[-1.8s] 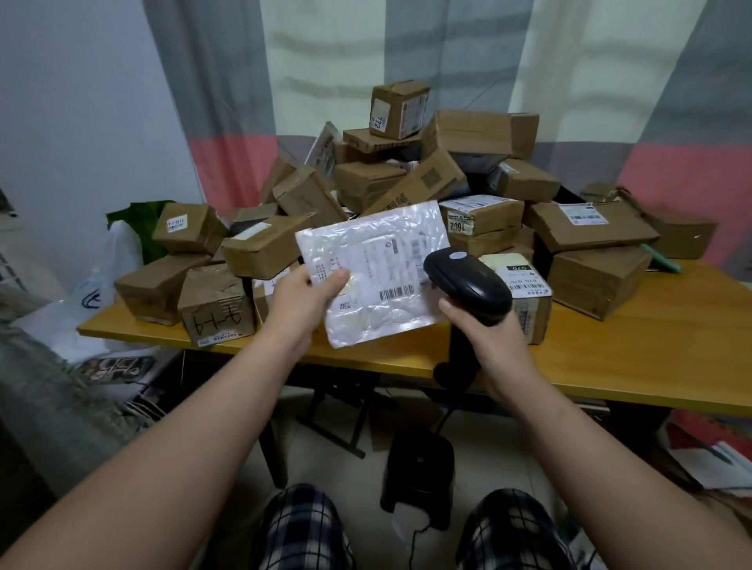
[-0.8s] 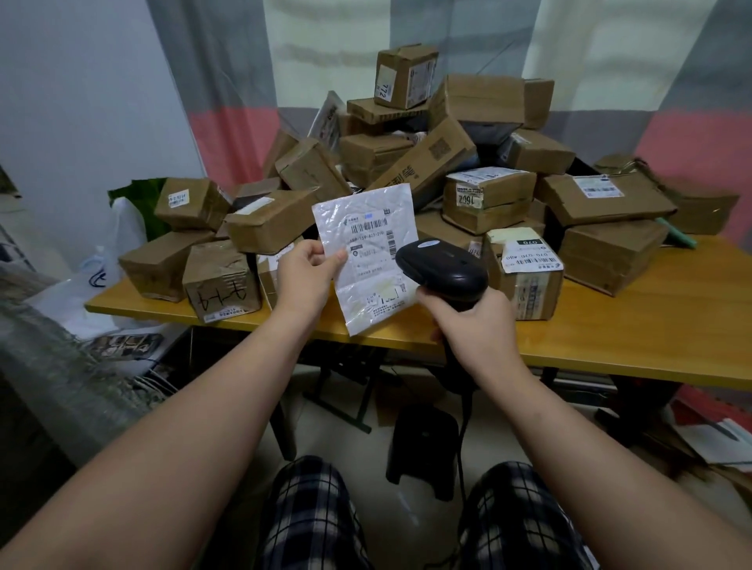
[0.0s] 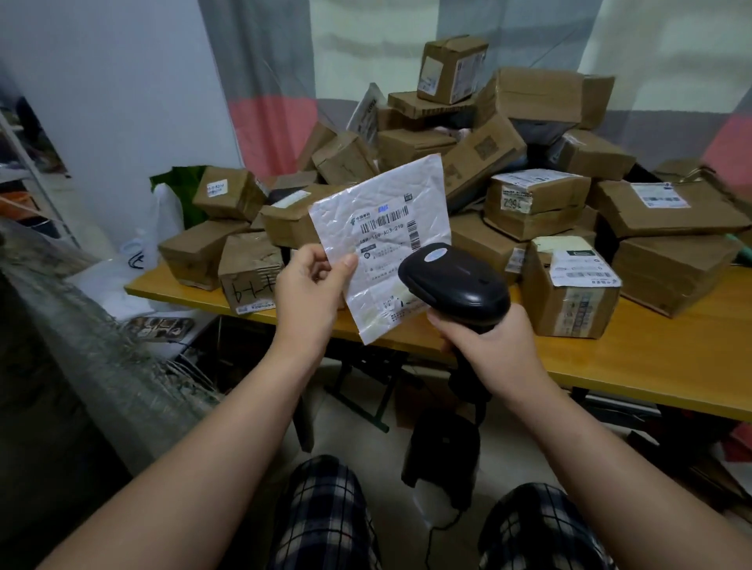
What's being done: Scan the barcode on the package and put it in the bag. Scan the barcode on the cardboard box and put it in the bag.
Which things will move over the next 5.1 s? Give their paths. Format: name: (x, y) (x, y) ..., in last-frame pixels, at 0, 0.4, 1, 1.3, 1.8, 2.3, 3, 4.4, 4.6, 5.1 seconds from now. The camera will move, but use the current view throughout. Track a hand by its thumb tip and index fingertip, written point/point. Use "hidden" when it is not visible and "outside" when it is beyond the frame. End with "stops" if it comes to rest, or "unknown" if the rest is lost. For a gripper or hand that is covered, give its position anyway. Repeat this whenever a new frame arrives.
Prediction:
black barcode scanner: (456, 294) (211, 346) (113, 452) (151, 447) (166, 411) (321, 303) (400, 232) (519, 286) (493, 288) (506, 293)
white padded mailer: (384, 244) (106, 352) (57, 488) (109, 501) hidden hidden hidden hidden hidden hidden
cardboard box with red-striped label: (296, 215) (296, 215) (296, 215) (296, 215) (296, 215) (296, 215) (314, 200) (427, 251) (424, 241) (417, 234)
left hand: (352, 254)/(347, 254) (84, 380)/(77, 386) (32, 512)/(26, 508) (71, 531)/(71, 520) (106, 459)/(92, 443) (236, 311)/(226, 284) (315, 212)/(280, 182) (409, 278)/(381, 227) (403, 268)/(382, 215) (398, 260)/(373, 207)
right hand: (424, 316)/(435, 296) (196, 381)/(196, 352) (104, 479)/(122, 454) (152, 470)/(161, 449) (163, 437)/(175, 423) (310, 331)/(317, 312) (377, 244)/(385, 230) (484, 295)/(498, 288) (465, 305)/(475, 300) (476, 308)/(485, 320)

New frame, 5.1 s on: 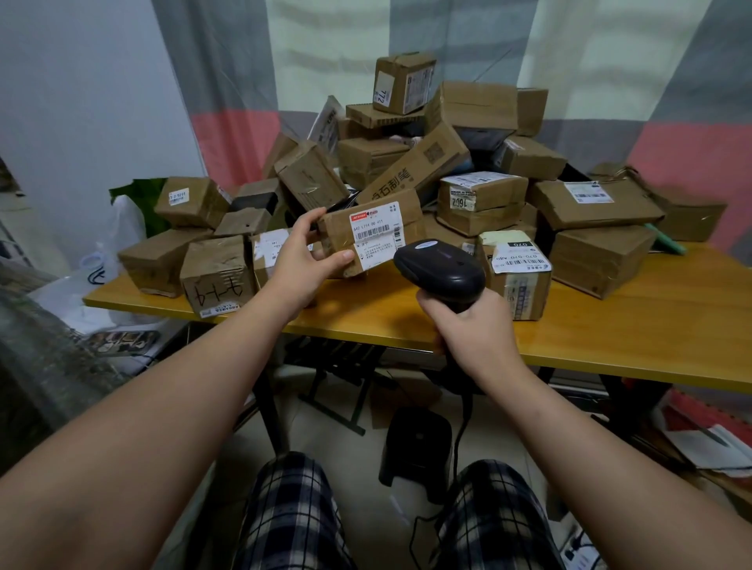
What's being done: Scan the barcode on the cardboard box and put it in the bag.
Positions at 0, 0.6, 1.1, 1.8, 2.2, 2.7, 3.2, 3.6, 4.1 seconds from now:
black barcode scanner: (443, 276) (277, 287) (64, 440) (45, 553) (113, 439) (291, 296) (361, 266) (376, 274) (408, 265)
cardboard box with red-striped label: (372, 233) (244, 229) outside outside hidden hidden hidden hidden hidden
cardboard box marked 4-3-2: (271, 255) (271, 255) (271, 255) (271, 255) (271, 255) (271, 255) (271, 255) (289, 279) (340, 284)
left hand: (351, 254)/(326, 207) (217, 292)/(155, 248) outside outside (41, 510)/(15, 483) (225, 332)/(206, 304) (319, 262)/(290, 241) (300, 266)/(277, 253) (345, 298)/(302, 250)
right hand: (418, 291)/(426, 301) (257, 320)/(263, 300) (60, 468)/(78, 451) outside/(68, 552) (104, 467)/(129, 450) (277, 321)/(285, 306) (343, 281)/(353, 282) (353, 288)/(362, 281) (388, 273)/(397, 253)

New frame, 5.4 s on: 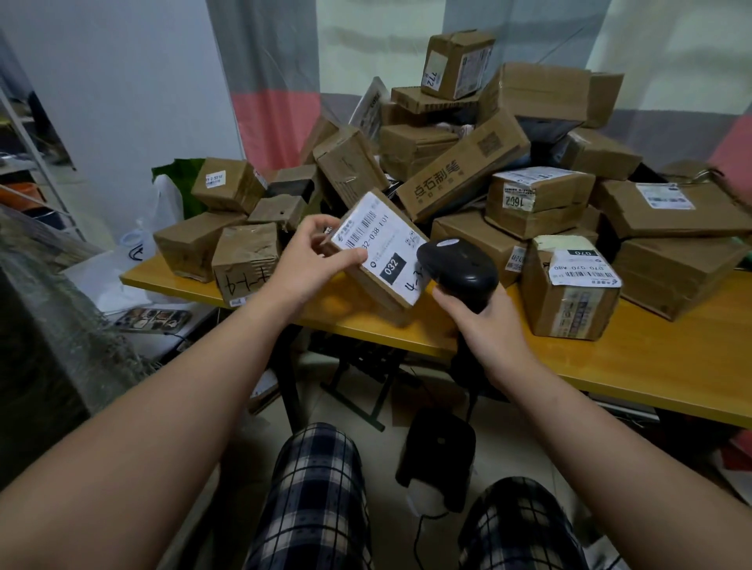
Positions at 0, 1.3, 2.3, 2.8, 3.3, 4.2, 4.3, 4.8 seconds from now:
black barcode scanner: (461, 280) (457, 280) (169, 390) (139, 412) (188, 392) (270, 314) (300, 295) (360, 273)
cardboard box marked 4-3-2: (382, 249) (377, 266) (49, 430) (97, 461) (107, 494) hidden hidden hidden
left hand: (366, 253)/(346, 226) (379, 285)/(355, 247) (63, 464)/outside (98, 463)/(73, 459) (112, 487)/(60, 502) (191, 337)/(169, 299) (218, 312)/(193, 276) (288, 262)/(251, 242)
right hand: (433, 287)/(450, 263) (436, 293)/(442, 309) (160, 424)/(169, 403) (119, 457)/(138, 405) (183, 422)/(182, 384) (258, 346)/(267, 328) (286, 328)/(293, 312) (340, 302)/(350, 293)

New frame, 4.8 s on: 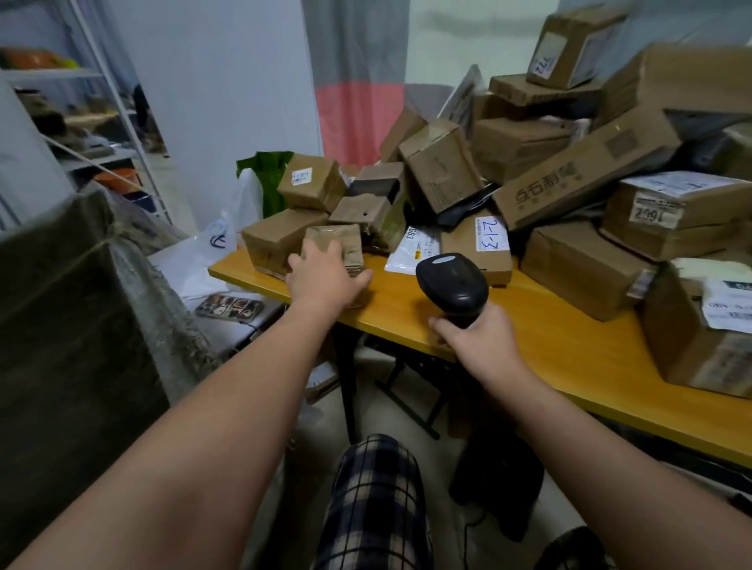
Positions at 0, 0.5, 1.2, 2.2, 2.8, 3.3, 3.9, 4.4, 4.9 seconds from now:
black barcode scanner: (454, 288) (507, 304) (596, 313) (615, 303) (592, 341) (551, 337) (259, 385) (239, 401) (268, 379)
cardboard box marked 2-1-4 with blue-striped label: (335, 256) (423, 300) (503, 327) (479, 289) (476, 286) (455, 289) (150, 408) (157, 422) (166, 456)
left hand: (373, 269)/(335, 244) (426, 303)/(404, 276) (522, 320)/(462, 244) (482, 309)/(430, 240) (474, 307)/(422, 239) (456, 318)/(391, 242) (187, 433)/(81, 404) (178, 429)/(119, 415) (183, 457)/(134, 437)
right hand: (428, 319)/(439, 309) (477, 334)/(489, 308) (554, 326)/(573, 302) (570, 307)/(572, 313) (555, 351)/(555, 370) (513, 356)/(522, 366) (250, 419)/(254, 389) (226, 436)/(233, 402) (265, 412)/(264, 382)

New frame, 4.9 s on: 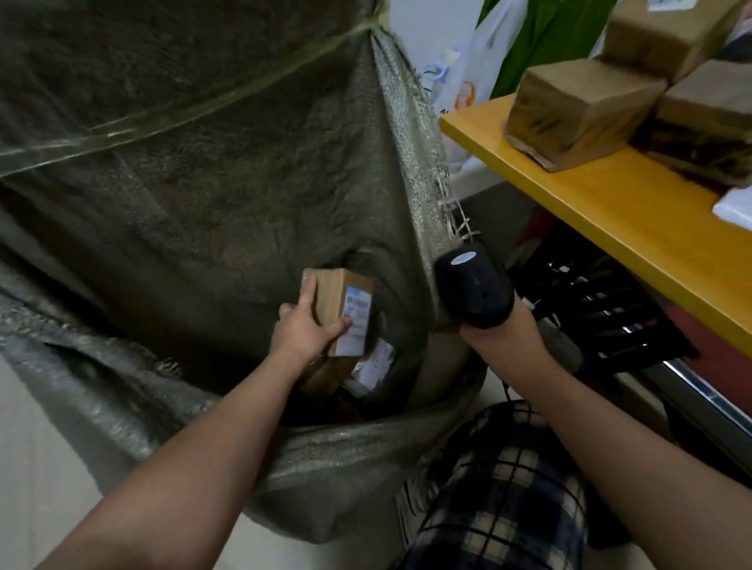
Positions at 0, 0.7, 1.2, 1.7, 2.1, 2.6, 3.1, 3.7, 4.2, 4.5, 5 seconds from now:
black barcode scanner: (475, 286) (560, 269) outside outside outside outside outside outside outside outside outside
cardboard box marked 2-1-4 with blue-striped label: (340, 311) (336, 377) stops
small cardboard box with yellowish wraparound label: (672, 33) (672, 33) (672, 33) (682, 13) outside outside outside outside outside outside outside
left hand: (351, 319)/(311, 275) (462, 254)/(453, 214) (700, 86)/(671, 22) (723, 29)/outside outside outside outside outside outside outside outside
right hand: (460, 322)/(466, 287) (523, 291)/(553, 254) outside outside outside outside outside outside outside outside outside

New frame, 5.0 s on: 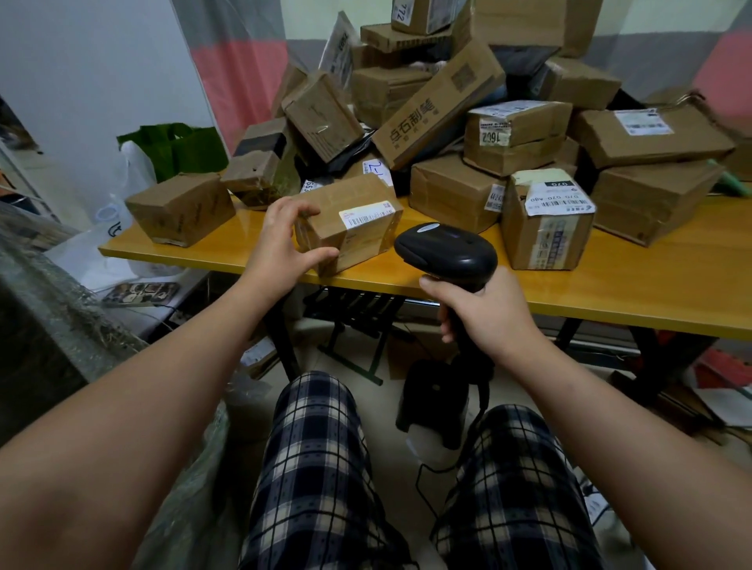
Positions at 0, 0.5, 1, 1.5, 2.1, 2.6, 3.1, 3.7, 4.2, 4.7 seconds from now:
black barcode scanner: (450, 264) (429, 261) (182, 307) (128, 368) (106, 390) (177, 330) (381, 232) (408, 99) (406, 92) (422, 117)
small cardboard box with yellowish wraparound label: (347, 222) (336, 214) (32, 332) (29, 415) (28, 510) hidden hidden hidden hidden hidden
taped cardboard box marked 1-2-4: (322, 115) (322, 115) (322, 115) (322, 115) (322, 115) (322, 115) (322, 115) (325, 116) (327, 121) (323, 135)
left hand: (335, 249)/(320, 208) (327, 253)/(304, 211) (76, 389)/(9, 365) (56, 428)/(2, 427) (51, 509)/(9, 500) (96, 379)/(81, 363) (313, 259)/(304, 236) (325, 68)/(286, 60) (319, 53)/(276, 65) (265, 104)/(258, 108)
right hand: (420, 281)/(428, 278) (397, 287)/(406, 280) (167, 348)/(170, 313) (124, 406)/(121, 364) (112, 418)/(108, 388) (165, 356)/(171, 324) (352, 249)/(372, 236) (383, 104)/(394, 101) (385, 99)/(397, 89) (394, 116)/(401, 102)

